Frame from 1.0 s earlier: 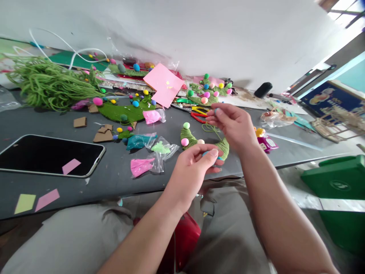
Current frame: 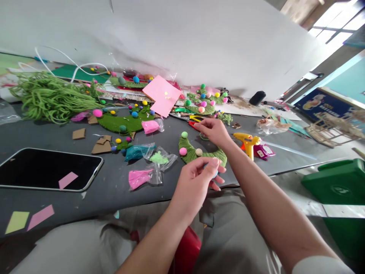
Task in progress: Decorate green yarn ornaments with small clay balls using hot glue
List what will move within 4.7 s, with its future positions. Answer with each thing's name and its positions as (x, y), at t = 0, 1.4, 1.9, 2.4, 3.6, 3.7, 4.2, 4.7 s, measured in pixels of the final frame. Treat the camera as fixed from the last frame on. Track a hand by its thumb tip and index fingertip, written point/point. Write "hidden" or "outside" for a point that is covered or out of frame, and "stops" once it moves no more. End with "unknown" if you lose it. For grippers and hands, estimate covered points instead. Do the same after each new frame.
left hand: (221, 157)/(224, 166) (168, 138)/(183, 125) (171, 139)/(173, 121) (143, 132)/(166, 121) (144, 130)/(174, 120) (127, 133)/(160, 116) (158, 137)/(176, 122) unknown
right hand: (194, 125)/(197, 130) (143, 235)/(132, 159) (171, 178)/(158, 122) (159, 159)/(145, 126) (168, 165)/(151, 124) (156, 178)/(143, 132) (150, 195)/(134, 136) (157, 183)/(144, 130)

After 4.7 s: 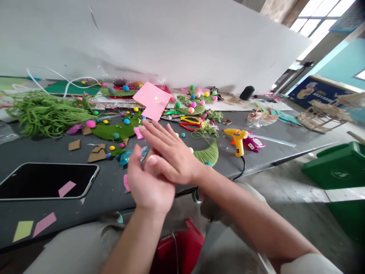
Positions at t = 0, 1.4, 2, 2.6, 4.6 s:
green yarn crescent ornament: (201, 157) (182, 155) (189, 161) stops
larger blue clay ball: hidden (196, 176) (201, 153) (202, 142) (199, 144)
yellow hot glue gun: (238, 138) (238, 138) (238, 138) (229, 133) hidden
right hand: (138, 181)/(129, 136) (199, 165)/(194, 152) (239, 154)/(250, 159) (232, 145)/(229, 144) unknown

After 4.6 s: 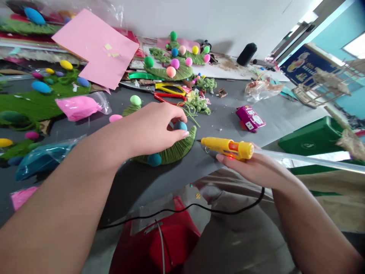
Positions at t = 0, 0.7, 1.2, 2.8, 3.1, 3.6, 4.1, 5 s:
green yarn crescent ornament: (165, 155) (165, 155) (133, 124) (132, 126) (135, 123) (113, 124) (114, 124) (112, 113)
larger blue clay ball: (180, 127) (190, 134) (191, 134) (190, 133) (194, 125) (202, 105) (203, 107) (202, 110)
yellow hot glue gun: hidden (245, 138) (244, 139) (237, 103) (247, 90) stops
left hand: (188, 133)/(184, 126) (191, 137)/(196, 130) (193, 139)/(196, 134) (187, 148)/(177, 139) (190, 137)/(182, 130) (191, 111)/(192, 113) (187, 107)/(193, 108) (182, 110)/(191, 112)

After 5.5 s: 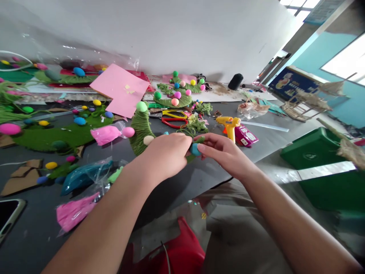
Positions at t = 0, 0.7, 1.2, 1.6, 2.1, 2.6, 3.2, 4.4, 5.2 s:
green yarn crescent ornament: (144, 141) (150, 144) (150, 144) (149, 144) (148, 146) (167, 162) stops
larger blue clay ball: (196, 149) (196, 155) (196, 155) (196, 153) (195, 154) stops
left hand: (180, 152)/(184, 156) (186, 167)/(188, 156) (184, 166)/(186, 157) (185, 165)/(184, 160) (185, 166)/(184, 162) (109, 69)/(111, 69) (149, 126)/(142, 112) (157, 134)/(149, 120) (153, 128)/(148, 117)
right hand: (196, 146)/(194, 143) (196, 163)/(192, 153) (195, 162)/(193, 146) (192, 156)/(194, 155) (191, 157)/(192, 157) (176, 126)/(169, 122) (163, 126)/(162, 128) (166, 115)/(164, 117) (165, 142)/(162, 138)

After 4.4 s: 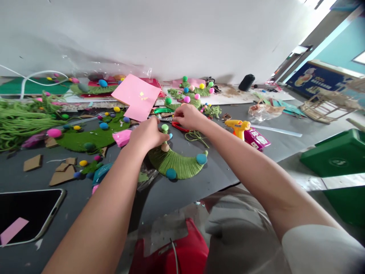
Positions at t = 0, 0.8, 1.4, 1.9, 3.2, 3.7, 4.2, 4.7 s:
green yarn crescent ornament: (176, 164) (175, 164) (175, 171) (175, 171) (175, 171) (175, 171) (175, 171) (172, 173)
small blue clay piece: (171, 135) (173, 140) (183, 137) (201, 133) (148, 131) (217, 102) hidden hidden
left hand: (168, 137)/(160, 124) (164, 132)/(160, 122) (156, 114)/(159, 107) (159, 177)/(160, 171) (123, 171)/(144, 168) (120, 168)/(131, 163) (133, 165)/(136, 157) (128, 165)/(130, 155)
right hand: (176, 119)/(174, 121) (175, 144)/(173, 141) (225, 86)/(225, 102) (202, 134)/(196, 126) (138, 129)/(145, 132) (225, 85)/(211, 99) (188, 142)/(187, 150) (170, 167)/(179, 160)

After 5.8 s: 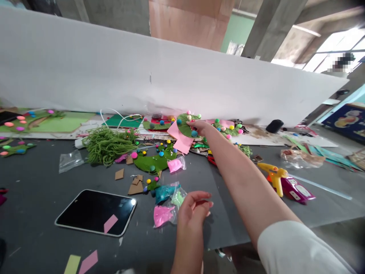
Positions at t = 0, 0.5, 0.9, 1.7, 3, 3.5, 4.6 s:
green yarn crescent ornament: (200, 145) (184, 134) stops
larger blue clay ball: (213, 152) (191, 141) stops
left hand: (207, 200)/(207, 197) (222, 212)/(224, 212) (247, 243)/(251, 240) (249, 243)/(253, 240) (253, 246)/(258, 243) (254, 245)/(258, 243) (251, 240)/(246, 238)

